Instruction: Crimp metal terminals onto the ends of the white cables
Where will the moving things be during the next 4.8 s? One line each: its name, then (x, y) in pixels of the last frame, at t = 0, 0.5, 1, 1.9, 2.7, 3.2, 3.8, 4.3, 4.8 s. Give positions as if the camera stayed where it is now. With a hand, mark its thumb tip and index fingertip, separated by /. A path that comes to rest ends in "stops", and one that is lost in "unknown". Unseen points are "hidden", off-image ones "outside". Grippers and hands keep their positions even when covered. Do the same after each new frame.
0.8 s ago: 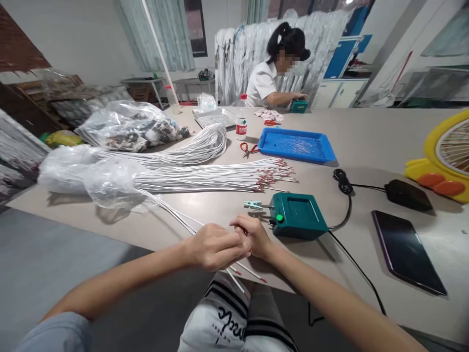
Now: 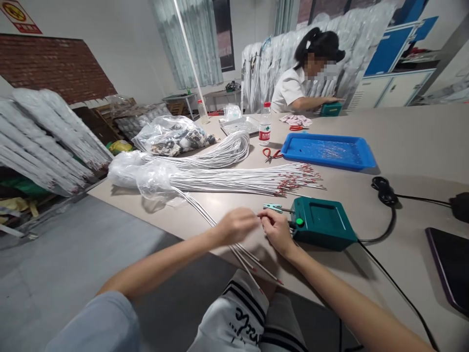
white cable with red tip: hidden hidden (204, 186) (232, 227) (229, 230) (231, 230) stops
left hand: (253, 224)/(257, 225) (205, 189)/(207, 192) (206, 189)/(207, 191) (257, 209)/(260, 211) (259, 218)/(259, 222) stops
right hand: (264, 216)/(257, 219) (263, 217)/(256, 220) (262, 219)/(254, 221) (263, 212)/(259, 209) (259, 213)/(257, 212) (259, 215)/(258, 209) (260, 217)/(257, 212) (260, 217)/(259, 215) (257, 213)/(259, 217)

